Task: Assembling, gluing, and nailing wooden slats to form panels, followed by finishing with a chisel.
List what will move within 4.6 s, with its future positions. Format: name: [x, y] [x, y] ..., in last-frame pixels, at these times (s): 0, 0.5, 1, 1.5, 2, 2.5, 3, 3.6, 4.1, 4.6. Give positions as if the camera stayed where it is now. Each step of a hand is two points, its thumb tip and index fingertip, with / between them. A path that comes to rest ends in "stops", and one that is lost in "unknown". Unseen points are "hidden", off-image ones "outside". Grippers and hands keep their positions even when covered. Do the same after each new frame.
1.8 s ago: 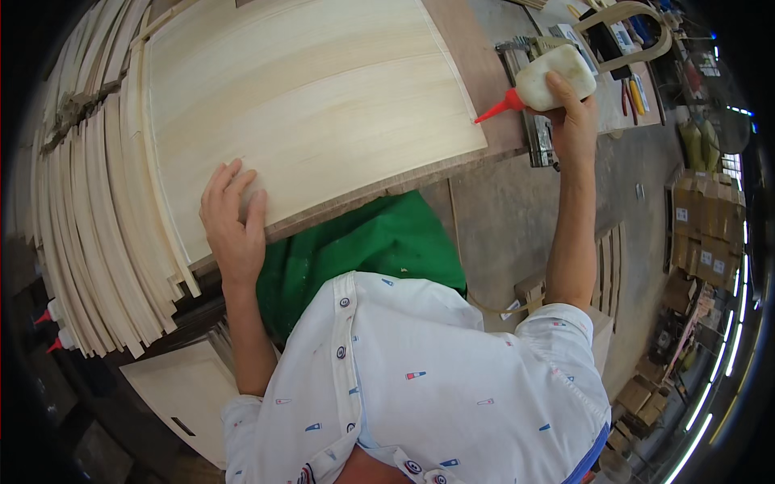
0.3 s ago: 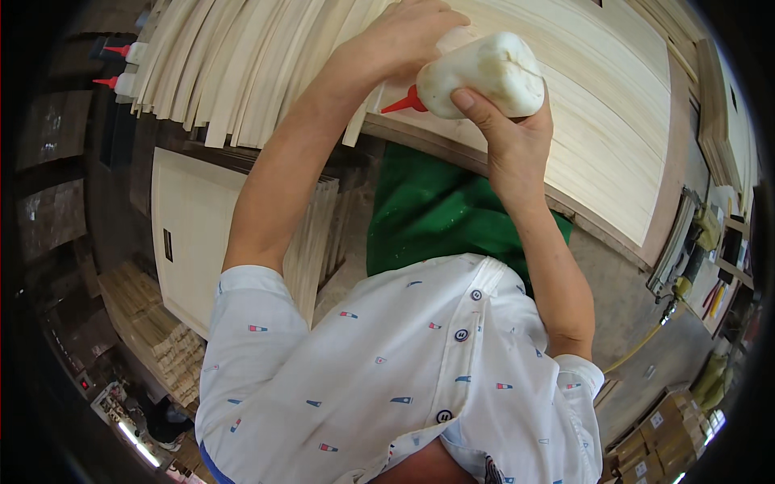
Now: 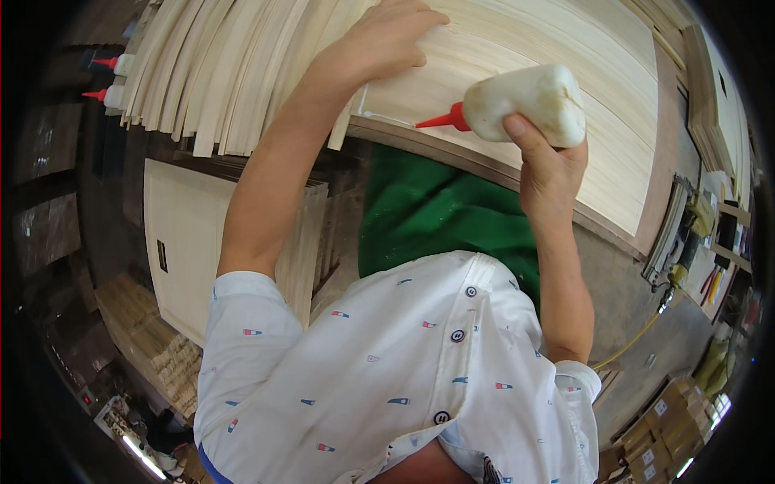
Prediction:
white glue bottle with red nozzle: [518, 106] [634, 207] [672, 272] [718, 261] [715, 188] [700, 164] stops
wide pale wooden slat: hidden hidden hidden hidden hidden hidden outside outside [439, 25] [402, 12]
left hand: [417, 55]/[442, 17] [404, 51]/[435, 17] [388, 51]/[420, 14] [397, 53]/[420, 21] [332, 54]/[333, 32] outside outside outside [362, 176]/[378, 168] [383, 177]/[361, 119]
right hand: [505, 119]/[536, 85] [630, 219]/[653, 195] [670, 276]/[687, 270] [728, 262]/[725, 243] [700, 171]/[698, 166] [667, 154]/[669, 139] [654, 240]/[658, 229] [660, 184]/[661, 168] [451, 24]/[468, 8] [418, 5]/outside

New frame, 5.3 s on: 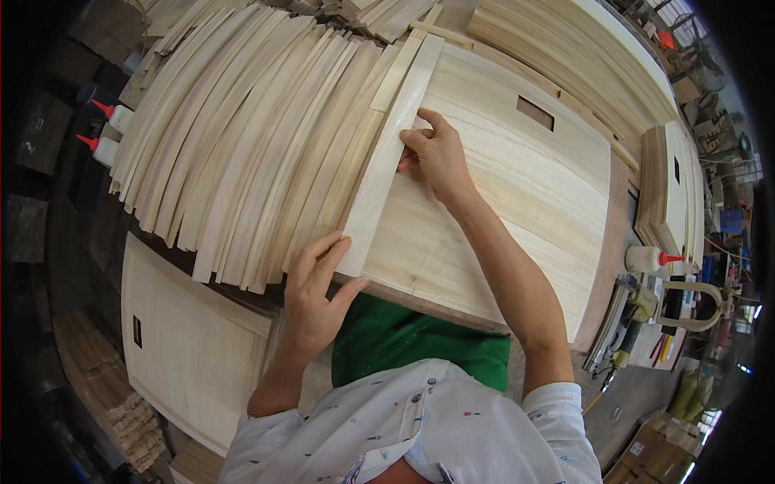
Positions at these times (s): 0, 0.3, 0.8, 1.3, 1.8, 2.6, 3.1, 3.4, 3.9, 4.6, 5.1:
olive pneumatic nail gun: [632, 312] [632, 312] [632, 312] [631, 309] [630, 315] [629, 152] [487, 32] [484, 40] [532, 100] [455, 255] [399, 249]
wide pale wooden slat: [390, 150] [386, 149] [390, 138] [378, 147] [373, 154] [386, 156] [388, 166] [388, 169] [365, 180] [386, 148] [394, 132]
left hand: [356, 282]/[346, 240] [350, 280]/[340, 241] [344, 279]/[338, 242] [412, 113]/[408, 84] [418, 88]/[411, 70] [424, 84]/[417, 67] [423, 86]/[416, 66] [423, 85]/[417, 65] [411, 88]/[402, 63] [386, 189]/[385, 148] [381, 183]/[382, 140]
right hand: [404, 133]/[416, 115] [407, 137]/[414, 118] [546, 247]/[543, 228] [635, 313]/[643, 307] [631, 326]/[635, 326] [636, 161]/[632, 169] [480, 26]/[489, 35] [476, 25]/[478, 28] [547, 94]/[550, 106] [468, 287]/[482, 273] [415, 284]/[433, 268]

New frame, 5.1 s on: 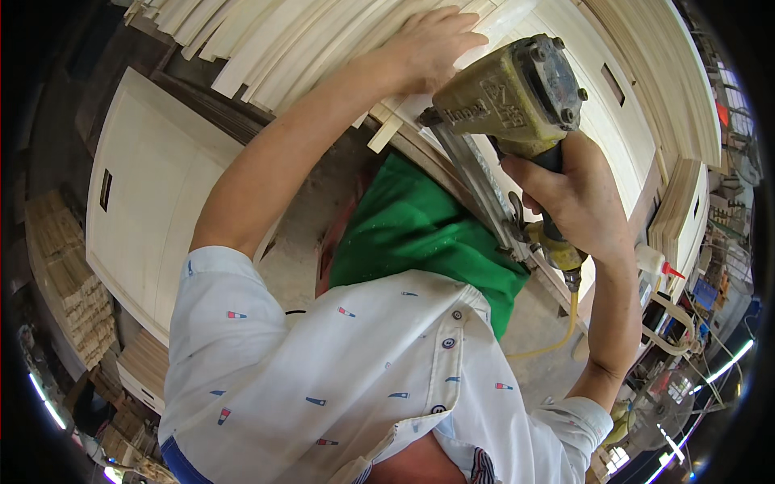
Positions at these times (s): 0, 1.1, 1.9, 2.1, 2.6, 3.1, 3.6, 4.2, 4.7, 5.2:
olive pneumatic nail gun: [509, 121] [624, 52] [630, 50] [629, 53] [634, 84] [634, 93] [633, 97] [634, 54] [602, 20] [597, 22]
left hand: [463, 67]/[483, 28] [396, 126]/[418, 103] [481, 68]/[499, 55] [480, 64]/[490, 57] [482, 53]/[486, 52] [477, 51]/[484, 52] [479, 51]/[481, 53] [460, 39]/[472, 18] [435, 75]/[453, 38] [436, 75]/[454, 38]
right hand: [515, 164]/[525, 159] [628, 22]/[624, 27] [635, 27]/[634, 36] [632, 31]/[629, 37] [635, 35]/[629, 37] [632, 42]/[631, 51] [632, 48]/[631, 55] [636, 39]/[631, 46] [604, 2]/[600, 4] [598, 6]/[595, 12]

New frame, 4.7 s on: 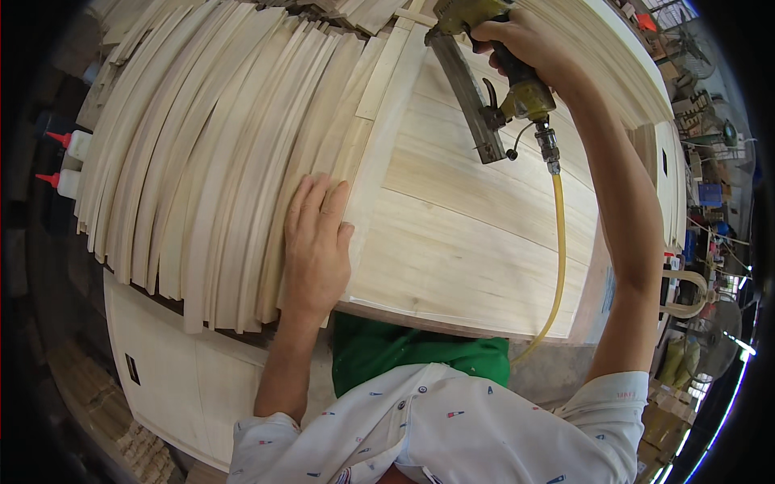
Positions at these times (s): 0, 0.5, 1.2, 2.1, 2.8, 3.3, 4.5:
olive pneumatic nail gun: [487, 54] [481, 63] [468, 111] [438, 190] [581, 258] [623, 292] [622, 302]
wide pale wooden slat: [380, 145] [382, 148] [377, 145] [370, 168] [366, 143] stops
left hand: [343, 228]/[342, 184] [344, 227]/[343, 184] [343, 222]/[340, 180] [341, 218]/[336, 176] [331, 217]/[322, 183] [290, 188]/[285, 168] [530, 114]/[539, 100]
right hand: [480, 31]/[478, 33] [475, 43]/[476, 49] [466, 113]/[477, 115] [443, 222]/[455, 212] [587, 282]/[588, 284] [629, 296]/[629, 301] [622, 309]/[620, 313]

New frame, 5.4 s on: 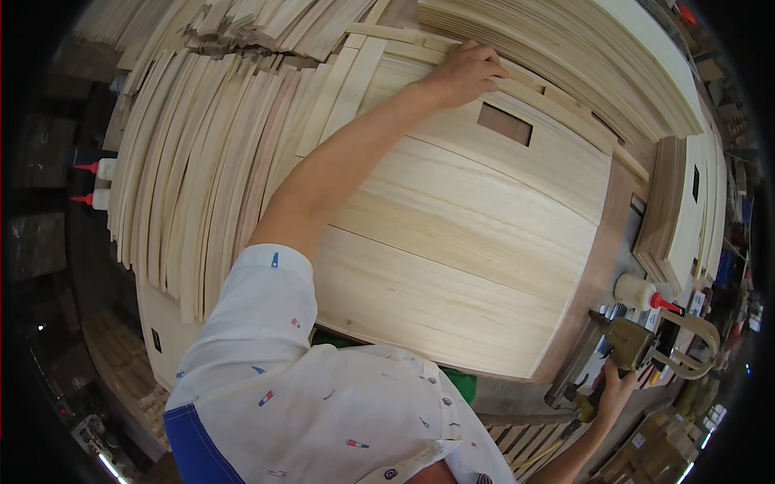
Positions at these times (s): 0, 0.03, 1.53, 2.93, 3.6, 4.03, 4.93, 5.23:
olive pneumatic nail gun: [615, 350] [615, 349] [656, 187] [564, 84] [585, 116] [581, 108] [656, 366] [618, 425]
narrow pale wooden slat: hidden hidden hidden hidden hidden [156, 175] [350, 311] [415, 323]
left hand: [497, 89]/[505, 81] [496, 88]/[504, 81] [481, 83]/[484, 52] [400, 53]/[389, 23] [356, 102]/[354, 84] [182, 169]/[176, 159] [404, 337]/[407, 325] [450, 355]/[449, 354]
right hand: [611, 360]/[610, 364] [611, 360]/[610, 363] [659, 193]/[655, 202] [563, 88]/[569, 97] [590, 117]/[597, 126] [587, 107]/[593, 120] [665, 380]/[659, 379] [616, 435]/[611, 436]

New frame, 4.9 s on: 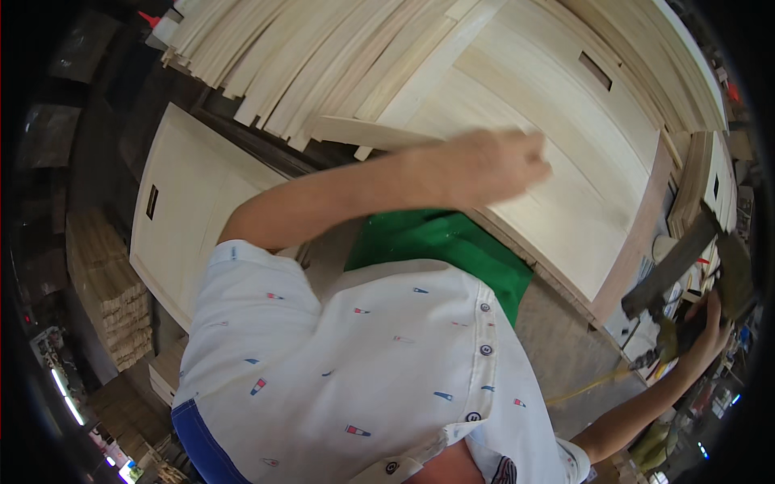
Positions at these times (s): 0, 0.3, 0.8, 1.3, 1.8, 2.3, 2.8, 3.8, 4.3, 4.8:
olive pneumatic nail gun: [706, 281] [677, 348] [662, 352] [644, 353] [619, 343] [616, 341] [624, 356] [502, 161] [487, 151] [596, 273]
narrow pale wooden slat: [466, 151] [510, 200] [504, 198] [513, 216] [526, 222] [528, 225] [517, 212] [496, 192] [496, 189] [494, 201]
left hand: [518, 190]/[527, 174] [538, 243]/[542, 236] [527, 234]/[537, 227] [514, 228]/[537, 226] [513, 226]/[538, 225] [515, 231]/[541, 229] [514, 236]/[544, 224] [399, 140]/[411, 127] [402, 140]/[412, 129] [389, 135]/[404, 122]
right hand: [715, 290]/[708, 296] [677, 356]/[668, 365] [660, 360]/[657, 360] [641, 365]/[641, 366] [613, 359]/[612, 362] [611, 352]/[609, 357] [618, 370]/[620, 368] [504, 196]/[517, 190] [488, 179]/[505, 170] [582, 299]/[588, 300]

